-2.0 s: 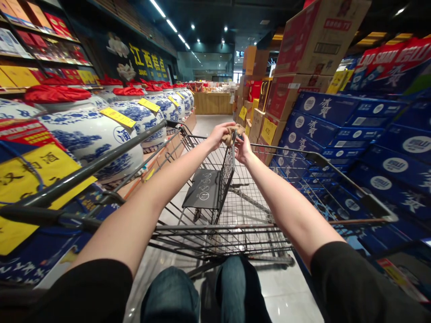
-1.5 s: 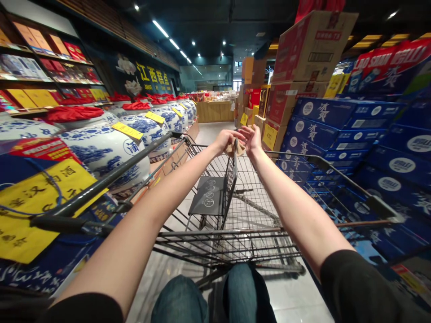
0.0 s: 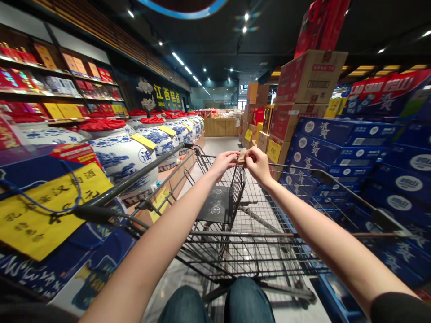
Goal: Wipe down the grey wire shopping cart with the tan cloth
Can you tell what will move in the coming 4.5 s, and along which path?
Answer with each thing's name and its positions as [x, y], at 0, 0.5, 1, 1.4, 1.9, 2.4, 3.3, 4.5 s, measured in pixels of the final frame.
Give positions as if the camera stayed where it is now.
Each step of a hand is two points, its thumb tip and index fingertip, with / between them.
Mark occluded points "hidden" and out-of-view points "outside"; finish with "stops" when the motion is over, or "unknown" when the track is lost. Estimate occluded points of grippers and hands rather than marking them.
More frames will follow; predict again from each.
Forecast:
tan cloth: [242, 157] [245, 157] [259, 143] [245, 159] [243, 167] [244, 166] [248, 165] [249, 173]
left hand: [240, 156]/[242, 155] [239, 163]/[243, 152] [234, 160]/[238, 150] [238, 165]/[244, 155] [233, 165]/[239, 152] [239, 159]/[241, 155] [236, 169]/[248, 157] [238, 168]/[246, 160]
right hand: [246, 158]/[248, 161] [245, 151]/[244, 147] [255, 148]/[254, 141] [241, 161]/[238, 157] [243, 168]/[237, 165] [243, 168]/[237, 166] [246, 166]/[242, 162] [241, 179]/[239, 174]

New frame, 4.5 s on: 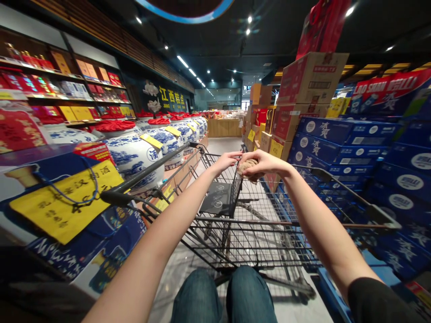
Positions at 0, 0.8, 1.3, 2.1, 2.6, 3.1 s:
left hand: [238, 164]/[247, 157] [238, 155]/[241, 153] [241, 157]/[241, 152] [241, 160]/[247, 154] stops

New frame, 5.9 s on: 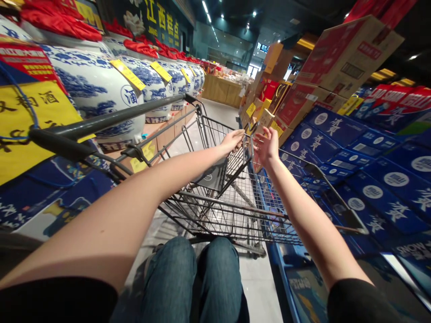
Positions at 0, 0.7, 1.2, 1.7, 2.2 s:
tan cloth: [241, 142] [238, 144] [244, 138] [240, 127] [244, 135]
left hand: [242, 142]/[243, 138] [243, 145]/[243, 144] [244, 140]/[248, 136] [242, 131]/[243, 127] [244, 143]/[244, 141]
right hand: [267, 129]/[260, 129] [279, 128]/[270, 128] [277, 125]/[268, 126] [269, 128]/[268, 126] [275, 131]/[274, 127]

